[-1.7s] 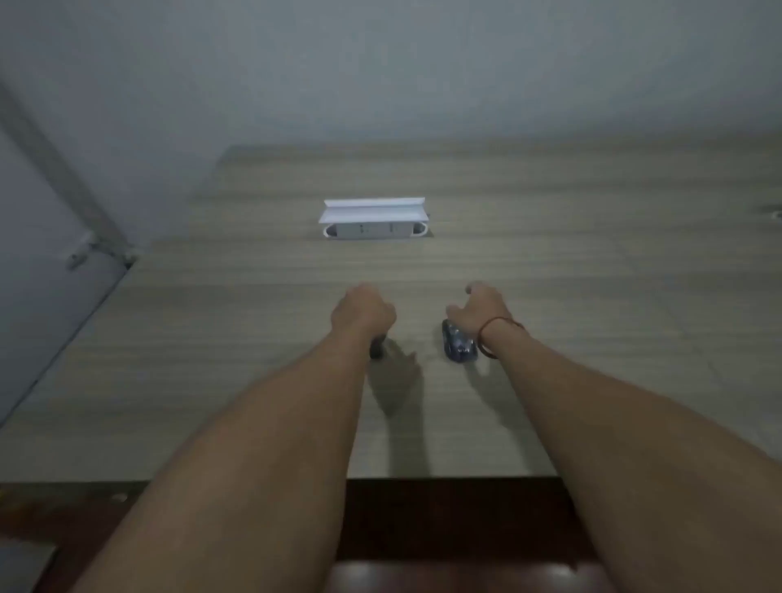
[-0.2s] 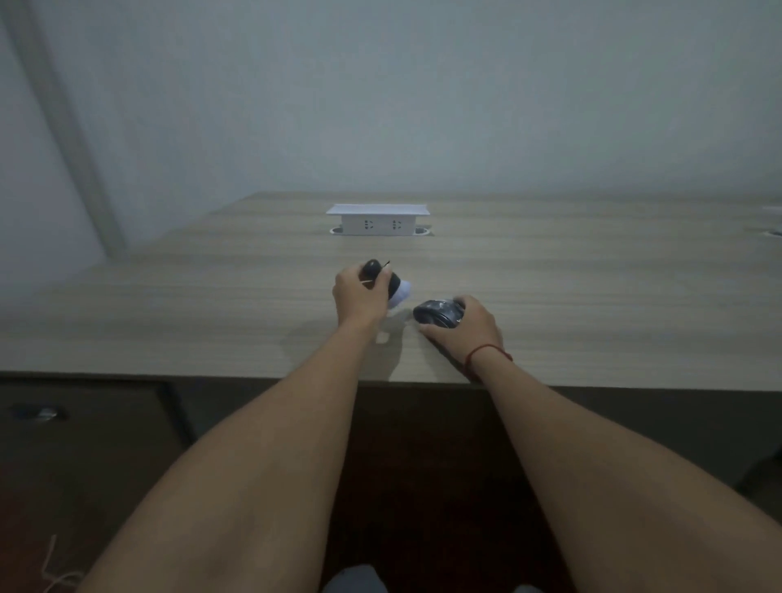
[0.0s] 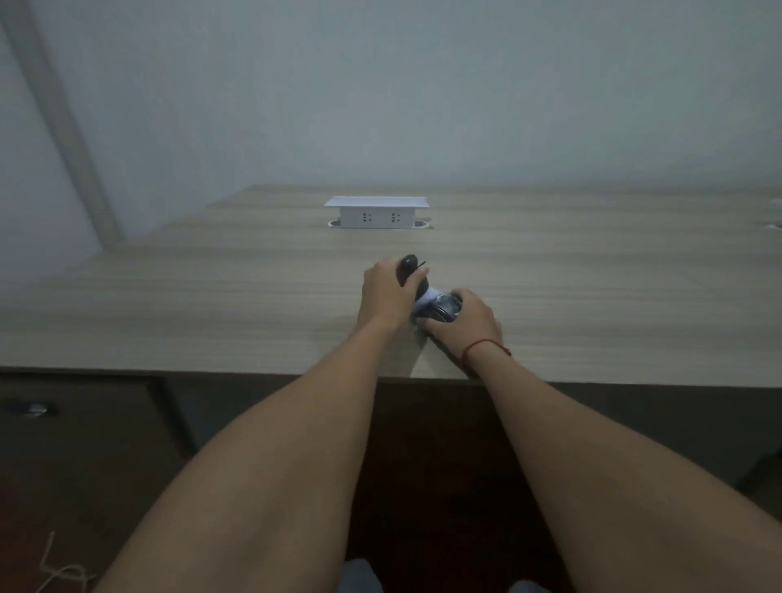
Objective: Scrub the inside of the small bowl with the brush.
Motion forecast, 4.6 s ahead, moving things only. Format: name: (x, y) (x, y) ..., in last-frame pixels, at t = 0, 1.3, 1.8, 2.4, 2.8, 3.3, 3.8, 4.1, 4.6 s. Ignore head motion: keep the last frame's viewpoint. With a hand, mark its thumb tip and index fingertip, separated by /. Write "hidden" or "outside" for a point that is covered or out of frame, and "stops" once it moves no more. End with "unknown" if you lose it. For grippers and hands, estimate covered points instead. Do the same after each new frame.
black brush with white bristles: (417, 284) (405, 293) (402, 296) (398, 286) (400, 282) (406, 278) (414, 267) (400, 286) (403, 287)
left hand: (421, 260)/(407, 278) (410, 275)/(396, 283) (407, 279)/(396, 287) (400, 264)/(382, 271) (402, 263)/(390, 269) (405, 258)/(393, 269) (415, 249)/(403, 261) (401, 266)/(387, 273) (406, 268)/(390, 274)
right hand: (412, 320)/(443, 298) (416, 319)/(447, 300) (417, 319)/(452, 292) (422, 321)/(448, 285) (420, 292)/(442, 289) (429, 296)/(439, 286) (413, 302)/(454, 281) (423, 304)/(451, 289) (410, 318)/(455, 286)

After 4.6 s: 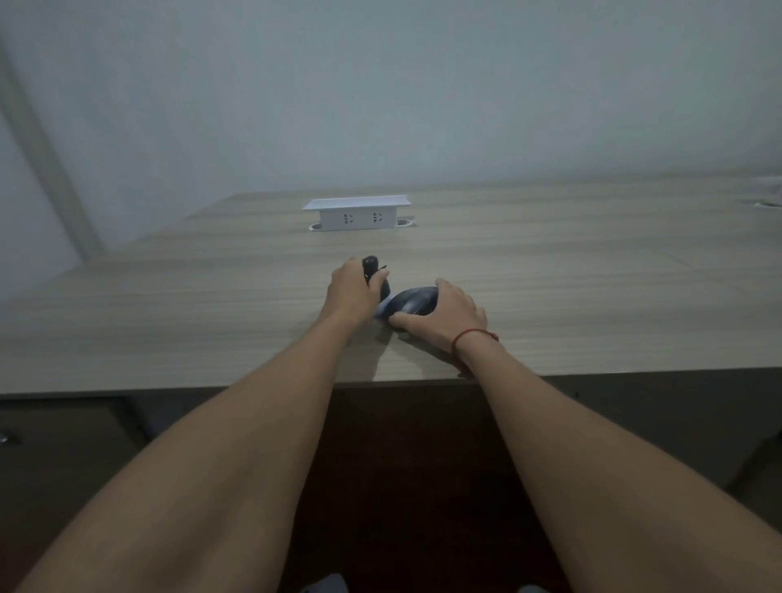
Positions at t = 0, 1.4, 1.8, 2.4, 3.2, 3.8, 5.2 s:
black brush with white bristles: (380, 286) (379, 266) (381, 290) (380, 290) (382, 273) (373, 273) (381, 290)
left hand: (382, 266)/(367, 273) (380, 244)/(371, 257) (383, 269)/(372, 276) (383, 270)/(369, 275) (384, 257)/(373, 267) (369, 254)/(363, 265) (380, 275)/(370, 280)
right hand: (389, 317)/(436, 282) (386, 313)/(424, 293) (403, 318)/(425, 290) (406, 321)/(437, 275) (404, 322)/(439, 274) (411, 291)/(420, 289) (414, 297)/(425, 288)

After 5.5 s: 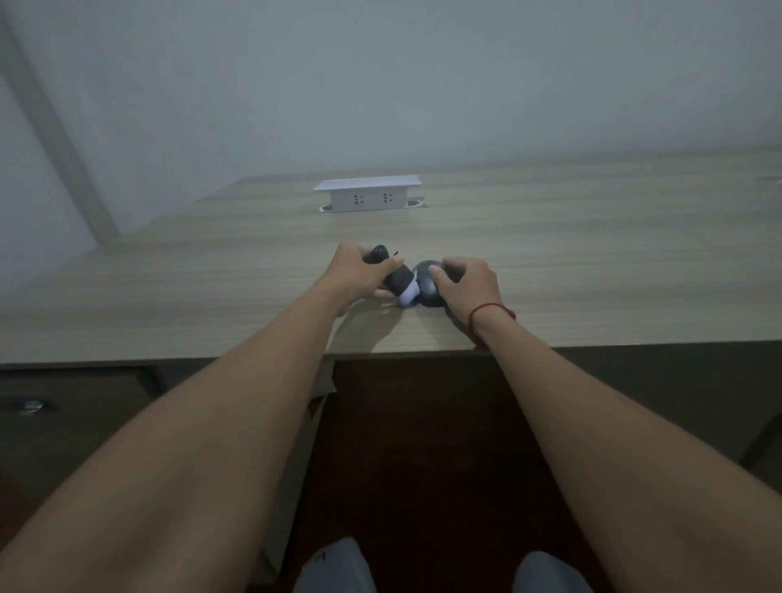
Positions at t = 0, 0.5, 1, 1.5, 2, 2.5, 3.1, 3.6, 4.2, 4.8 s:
black brush with white bristles: (396, 275) (401, 269) (394, 269) (402, 272) (371, 251) (384, 250) (385, 252) (394, 257) (415, 251) (413, 253)
left hand: (400, 259)/(392, 268) (399, 256)/(392, 263) (394, 253)/(384, 262) (403, 252)/(394, 263) (374, 228)/(366, 238) (381, 233)/(372, 241) (384, 233)/(378, 251) (395, 237)/(388, 250) (421, 229)/(406, 243) (421, 234)/(407, 243)
right hand: (430, 269)/(442, 260) (436, 264)/(441, 265) (431, 268)/(441, 261) (435, 267)/(444, 263) (406, 300)/(432, 270) (415, 298)/(432, 256) (446, 300)/(441, 255) (410, 273)/(437, 280) (405, 292)/(428, 276) (406, 293)/(455, 243)

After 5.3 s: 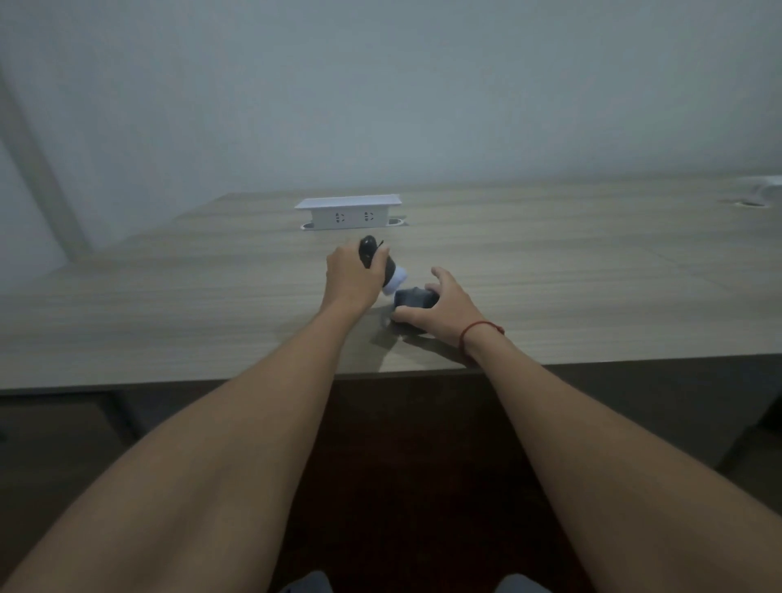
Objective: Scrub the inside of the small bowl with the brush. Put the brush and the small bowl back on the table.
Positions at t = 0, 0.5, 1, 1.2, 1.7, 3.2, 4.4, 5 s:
black brush with white bristles: (384, 265) (406, 272) (384, 279) (378, 291) (371, 295) (376, 287) (381, 275) (369, 283)
left hand: (384, 243)/(376, 259) (411, 247)/(397, 262) (385, 261)/(375, 275) (383, 271)/(373, 284) (370, 269)/(365, 288) (372, 268)/(367, 288) (384, 255)/(374, 273) (364, 256)/(359, 277)
right hand: (390, 311)/(431, 264) (390, 311)/(431, 267) (388, 313)/(416, 281) (390, 306)/(417, 282) (407, 292)/(408, 307) (405, 289)/(403, 296) (425, 287)/(419, 309) (412, 283)/(412, 286)

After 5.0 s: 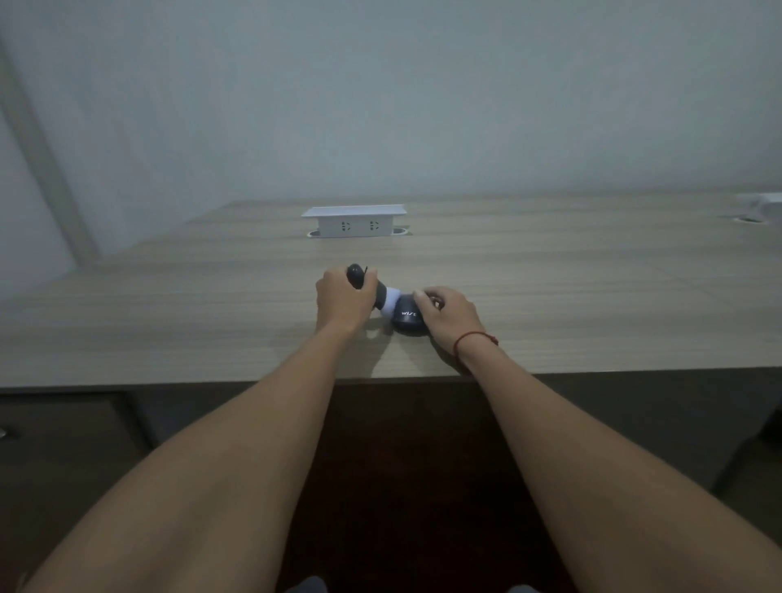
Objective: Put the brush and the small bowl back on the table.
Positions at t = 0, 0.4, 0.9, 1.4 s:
black brush with white bristles: (375, 291) (367, 298) (366, 308) (369, 289)
dark gray computer mouse: (413, 313) (411, 313) (409, 310) (429, 289)
left hand: (371, 265)/(365, 285) (366, 282)/(354, 298) (374, 306)/(361, 280) (373, 290)/(375, 295)
right hand: (417, 291)/(417, 295) (408, 293)/(435, 278) (387, 304)/(416, 285) (420, 286)/(430, 282)

